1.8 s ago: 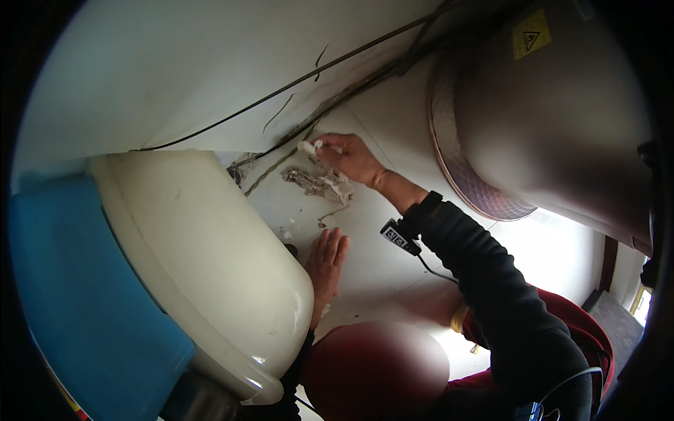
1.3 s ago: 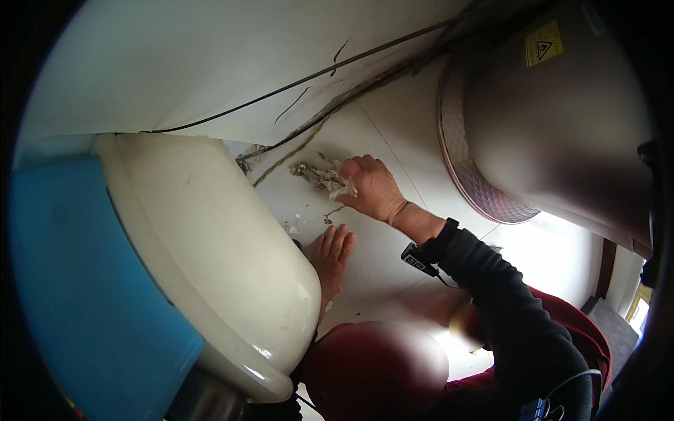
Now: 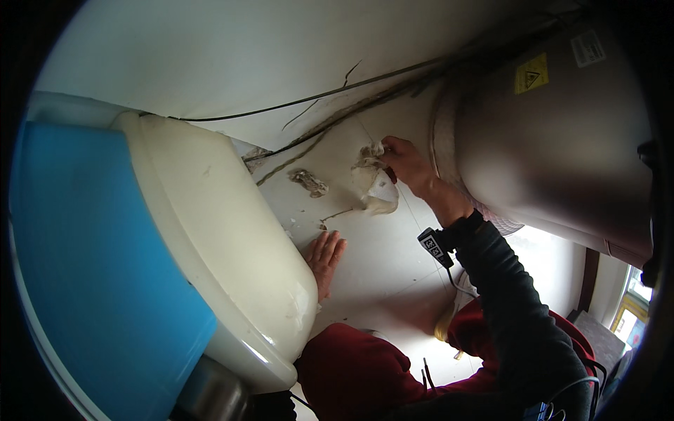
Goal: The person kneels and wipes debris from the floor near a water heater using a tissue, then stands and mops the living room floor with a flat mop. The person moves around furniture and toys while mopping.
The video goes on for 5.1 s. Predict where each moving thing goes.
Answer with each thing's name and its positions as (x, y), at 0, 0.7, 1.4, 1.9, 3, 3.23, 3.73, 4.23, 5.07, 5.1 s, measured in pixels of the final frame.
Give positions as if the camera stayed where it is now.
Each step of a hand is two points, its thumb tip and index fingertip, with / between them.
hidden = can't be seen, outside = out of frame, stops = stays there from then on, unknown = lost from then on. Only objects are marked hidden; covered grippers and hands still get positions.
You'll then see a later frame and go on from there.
large white wet wipe: (379, 189) (375, 182) (373, 149) (404, 153) (376, 167) (326, 156) (407, 120) (376, 185) (394, 131) (395, 128)
small white tissue scrap: (368, 156) (328, 182) (328, 182) (328, 182) hidden hidden hidden hidden hidden hidden
looped dark power cable: (446, 67) (446, 67) (446, 67) (446, 67) (446, 67) (446, 67) (446, 67) (446, 67) (417, 99) (416, 100)
right hand: (376, 152)/(377, 156) (388, 184)/(383, 158) (397, 146)/(394, 150) (413, 124)/(411, 135) (374, 208)/(369, 175) (328, 174)/(330, 146) (407, 119)/(407, 111) (384, 187)/(376, 172) (433, 96)/(439, 90) (431, 100)/(436, 95)

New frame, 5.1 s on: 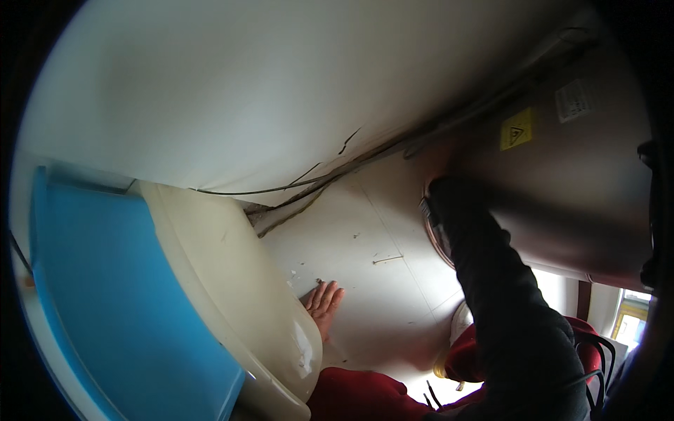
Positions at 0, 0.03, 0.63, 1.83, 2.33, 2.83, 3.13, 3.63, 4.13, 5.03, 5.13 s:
large white wet wipe: (388, 183) (389, 181) (399, 143) (404, 211) (336, 200) (275, 220) (267, 248) (287, 256) (327, 246) hidden hidden
teal and white wet wipes pack: hidden hidden hidden hidden hidden hidden hidden (281, 351) (274, 342) (236, 376) (241, 370)
looped dark power cable: (399, 162) (399, 163) (392, 180) (406, 206) stops
left hand: (331, 333)/(340, 292) (331, 334)/(340, 292) (333, 335)/(341, 292) (331, 329)/(340, 289) (324, 359)/(326, 329) (327, 358)/(307, 333) (323, 344)/(299, 328) (308, 362)/(304, 344) (291, 379)/(293, 366) (255, 412)/(248, 401) (272, 405)/(262, 392)
right hand: (424, 145)/(429, 139) (422, 150)/(427, 144) (396, 155)/(395, 144) (405, 209)/(412, 190) (347, 228)/(338, 210) (262, 241)/(254, 231) (250, 276)/(243, 270) (299, 281)/(282, 283) (347, 252)/(330, 238) (309, 218)/(302, 202) (304, 214)/(296, 199)

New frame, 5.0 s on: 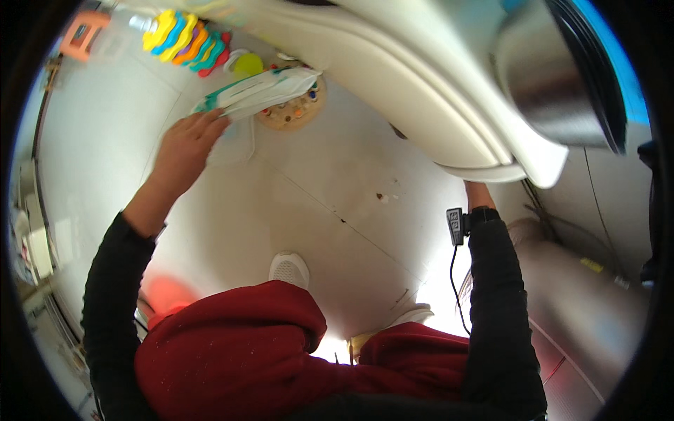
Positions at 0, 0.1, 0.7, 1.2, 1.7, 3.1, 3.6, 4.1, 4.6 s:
large white wet wipe: hidden hidden hidden (411, 149) (365, 108) (396, 165) (371, 184) (339, 184) (410, 163)
teal and white wet wipes pack: (259, 93) (262, 99) (262, 120) stops
left hand: (204, 142)/(226, 123) (221, 164)/(244, 140) (208, 259)/(210, 227) (232, 230)/(238, 197) (254, 227)/(265, 198) (265, 226)/(276, 204) (266, 233)/(278, 209) (278, 234)/(292, 211) (272, 234)/(286, 211)
right hand: (470, 139)/(479, 130) (470, 134)/(478, 123) (479, 141)/(481, 124) (414, 171)/(406, 154) (366, 137)/(362, 118) (403, 186)/(399, 167) (347, 213)/(376, 167) (329, 208)/(325, 199) (410, 175)/(413, 159)

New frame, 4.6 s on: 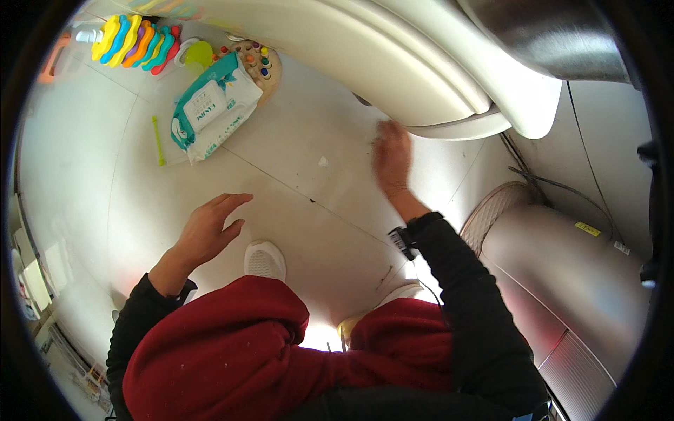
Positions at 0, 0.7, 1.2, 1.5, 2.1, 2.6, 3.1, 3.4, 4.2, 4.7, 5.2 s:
large white wet wipe: (379, 131) (359, 152) (344, 168) (335, 179) hidden hidden hidden hidden hidden hidden hidden
left hand: (238, 224)/(249, 198) (235, 225)/(246, 198) (236, 224)/(247, 197) (235, 220)/(246, 191) (252, 229)/(265, 203) (252, 230)/(265, 204) (253, 229)/(267, 204) (255, 232)/(270, 205) (255, 228)/(269, 202) stops
right hand: (381, 143)/(382, 126) (319, 183)/(309, 171) (300, 205)/(290, 187) (334, 191)/(328, 169) (318, 210)/(304, 193) (321, 196)/(308, 178) (339, 162)/(329, 144) (367, 226)/(362, 196) (332, 175)/(328, 153) (339, 157)/(335, 135) (337, 152)/(334, 133)

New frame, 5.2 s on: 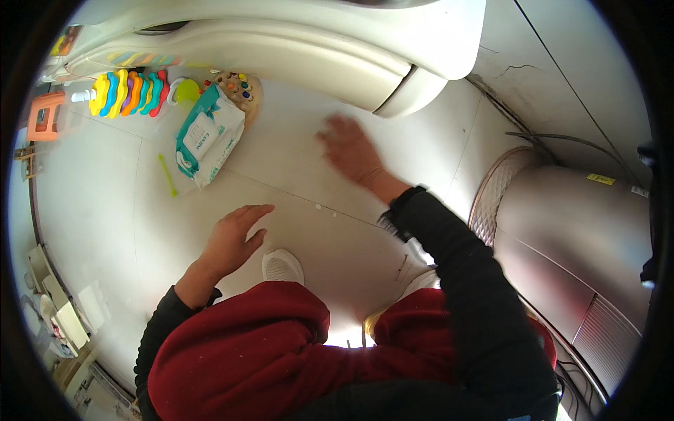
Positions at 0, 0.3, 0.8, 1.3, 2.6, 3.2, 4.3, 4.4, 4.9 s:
large white wet wipe: hidden hidden (395, 146) hidden (368, 182) (384, 106) (409, 209) (390, 237) (453, 170)
left hand: (260, 235)/(270, 209) (273, 237)/(283, 212) (270, 234)/(281, 209) (264, 228)/(273, 204) (291, 217)/(305, 196) (277, 224)/(287, 203) (271, 217)/(281, 193) (280, 218)/(292, 196) (287, 214)/(300, 192)
right hand: (331, 154)/(323, 136) (341, 211)/(331, 192) (399, 137)/(396, 121) (335, 249)/(324, 240) (375, 194)/(368, 178) (378, 128)/(376, 112) (412, 220)/(401, 203) (386, 252)/(379, 220) (445, 184)/(449, 163)

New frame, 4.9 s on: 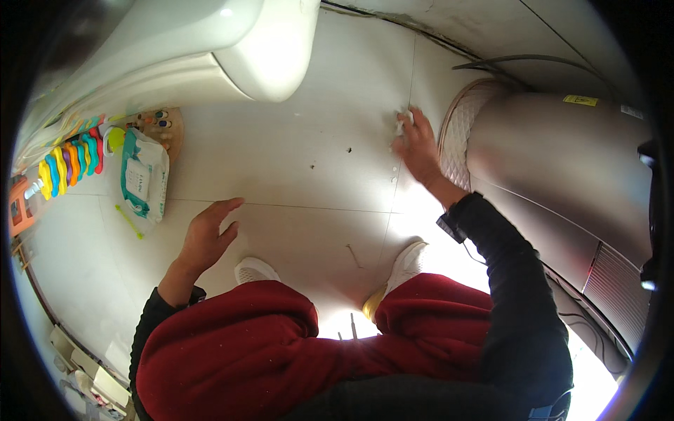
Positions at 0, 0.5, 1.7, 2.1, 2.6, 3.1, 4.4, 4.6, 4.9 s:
large white wet wipe: (403, 124) (341, 167) (321, 152) (311, 159) (301, 153) (281, 125) (311, 104) (299, 182) (323, 198)
left hand: (236, 226)/(241, 201) (237, 212)/(250, 190) (294, 150)/(291, 156) (271, 157)/(268, 164) (276, 155)/(274, 158) (236, 153)/(234, 142) (200, 250)/(198, 235) (214, 249)/(213, 234) (217, 225)/(218, 209)
right hand: (398, 141)/(396, 118) (382, 168)/(383, 154) (350, 168)/(355, 150) (362, 148)/(361, 135) (331, 144)/(326, 130) (338, 121)/(330, 115) (309, 135)/(308, 106) (314, 205)/(297, 182) (339, 207)/(322, 202)

